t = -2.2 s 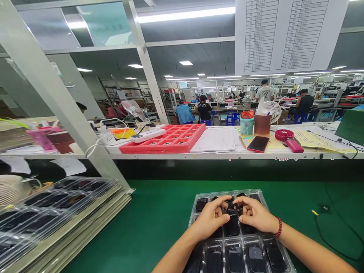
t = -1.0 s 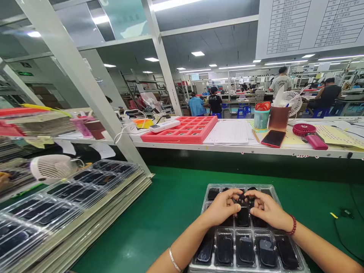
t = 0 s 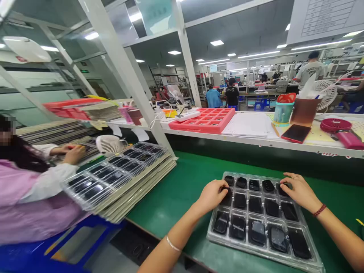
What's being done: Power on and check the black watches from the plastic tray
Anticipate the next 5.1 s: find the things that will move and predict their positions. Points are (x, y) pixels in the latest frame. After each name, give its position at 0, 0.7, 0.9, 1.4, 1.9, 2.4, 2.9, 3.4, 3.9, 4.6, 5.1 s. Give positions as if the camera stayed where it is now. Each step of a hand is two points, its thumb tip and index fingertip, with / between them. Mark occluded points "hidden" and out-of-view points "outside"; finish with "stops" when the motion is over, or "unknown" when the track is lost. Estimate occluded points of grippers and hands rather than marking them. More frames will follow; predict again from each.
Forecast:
black smartwatch body: (240, 201) (249, 183) (249, 183) (248, 186) (248, 187) (247, 190) (248, 190) (248, 190) (247, 187) (247, 187) (248, 192)
black smartwatch body: (255, 204) (267, 186) (264, 182) (262, 187) (264, 189) (264, 192) (264, 193) (264, 193) (263, 190) (262, 192) (265, 194)
left hand: (225, 191)/(228, 189) (252, 186)/(254, 181) (251, 184)/(253, 174) (251, 188)/(253, 179) (250, 190)/(254, 182) (253, 192)/(255, 187) (252, 192)/(255, 188) (251, 192)/(255, 188) (251, 196)/(253, 184) (251, 193)/(253, 183) (250, 186)/(254, 186)
right hand: (283, 184)/(282, 184) (263, 186)/(264, 185) (266, 181)/(262, 174) (264, 189)/(258, 180) (263, 190)/(258, 184) (261, 191)/(257, 188) (261, 191)/(258, 189) (260, 192)/(257, 189) (262, 197)/(256, 186) (260, 195)/(255, 186) (264, 187)/(257, 186)

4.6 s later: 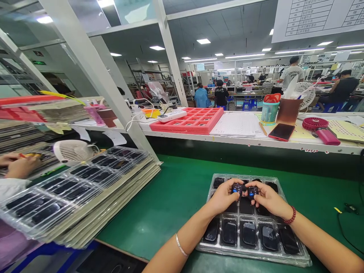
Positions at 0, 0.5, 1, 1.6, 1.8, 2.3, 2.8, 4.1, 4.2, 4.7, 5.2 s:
right hand: (251, 196)/(245, 187) (255, 187)/(247, 186) (252, 193)/(246, 186) (252, 193)/(246, 188) (252, 193)/(246, 188) (253, 195)/(246, 186) (252, 197)/(245, 187) stops

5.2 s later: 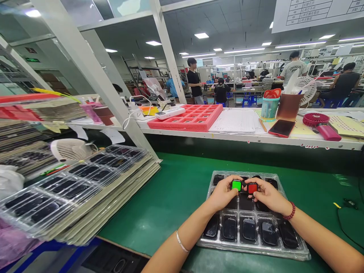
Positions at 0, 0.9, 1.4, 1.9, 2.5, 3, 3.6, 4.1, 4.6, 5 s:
left hand: (239, 193)/(243, 180) (241, 191)/(243, 181) (241, 185)/(242, 186) (242, 188)/(243, 183) (241, 192)/(244, 182) (242, 186)/(245, 187) (241, 187)/(246, 179) (242, 194)/(246, 180) (242, 192)/(244, 182) (240, 194)/(243, 181)
right hand: (252, 195)/(245, 183) (252, 193)/(244, 183) (252, 188)/(246, 188) (253, 189)/(246, 181) (252, 192)/(248, 183) (254, 187)/(250, 188) (253, 189)/(251, 188) (253, 194)/(249, 182) (253, 191)/(248, 181) (253, 193)/(246, 180)

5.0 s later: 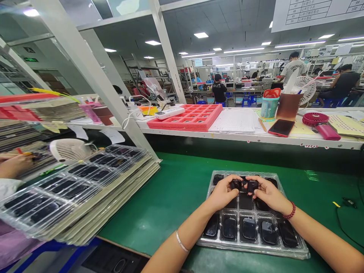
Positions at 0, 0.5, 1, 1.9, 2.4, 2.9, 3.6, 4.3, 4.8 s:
black smartwatch body: (235, 185) (234, 175) (237, 180) (239, 185) stops
black smartwatch body: (253, 186) (256, 175) (255, 181) (255, 186) stops
left hand: (240, 193)/(243, 181) (231, 176)/(237, 172) (240, 188)/(239, 173) (243, 191)/(245, 180) (243, 193)/(246, 181) (244, 187)/(245, 183) (242, 192)/(245, 182) (243, 189)/(245, 183) (240, 191)/(244, 179)
right hand: (253, 192)/(246, 179) (260, 176)/(251, 174) (256, 188)/(251, 175) (252, 193)/(249, 183) (252, 194)/(248, 183) (252, 189)/(248, 184) (253, 191)/(248, 183) (253, 194)/(249, 184) (255, 195)/(249, 184)

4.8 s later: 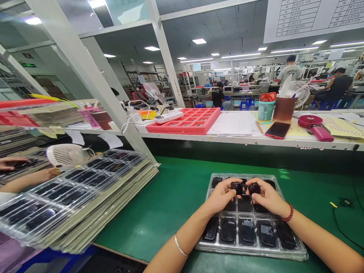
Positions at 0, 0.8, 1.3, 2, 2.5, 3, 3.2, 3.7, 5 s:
black smartwatch body: (237, 188) (229, 217) outside (236, 216) (219, 263) (221, 214) (238, 191) (234, 186) (237, 186)
black smartwatch body: (254, 189) (254, 188) (272, 263) (267, 215) (301, 229) (264, 195) (255, 186) (249, 186) (247, 187)
right hand: (253, 197)/(247, 186) (252, 192)/(246, 183) outside/(258, 254) (268, 224)/(254, 202) (307, 263)/(273, 200) unknown

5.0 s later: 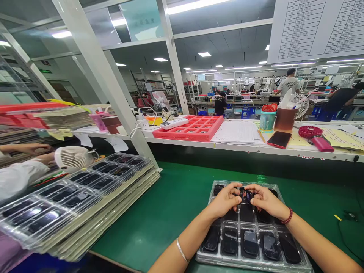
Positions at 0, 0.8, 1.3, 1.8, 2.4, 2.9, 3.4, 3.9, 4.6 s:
black smartwatch body: (241, 193) (241, 193) (238, 191) (237, 192) (233, 211) stops
black smartwatch body: (250, 196) (249, 195) (250, 193) (251, 195) (247, 212) stops
black smartwatch body: (264, 216) (264, 216) (264, 216) (264, 216) (264, 214) (264, 213) (249, 186) (258, 188) (254, 188)
black smartwatch body: hidden hidden hidden hidden hidden (279, 215) (266, 189) stops
left hand: (244, 199)/(243, 187) (244, 200)/(243, 188) (240, 199)/(241, 185) (240, 198)/(242, 188) (237, 199)/(237, 205) (268, 216)/(264, 209) (254, 186)/(255, 181) (259, 188)/(257, 180) (256, 190)/(258, 184)
right hand: (249, 201)/(245, 191) (249, 202)/(245, 190) (251, 198)/(245, 186) (252, 201)/(244, 188) (249, 210)/(241, 206) (286, 217)/(282, 213) (265, 189)/(262, 184) (269, 193)/(262, 184) (268, 191)/(262, 184)

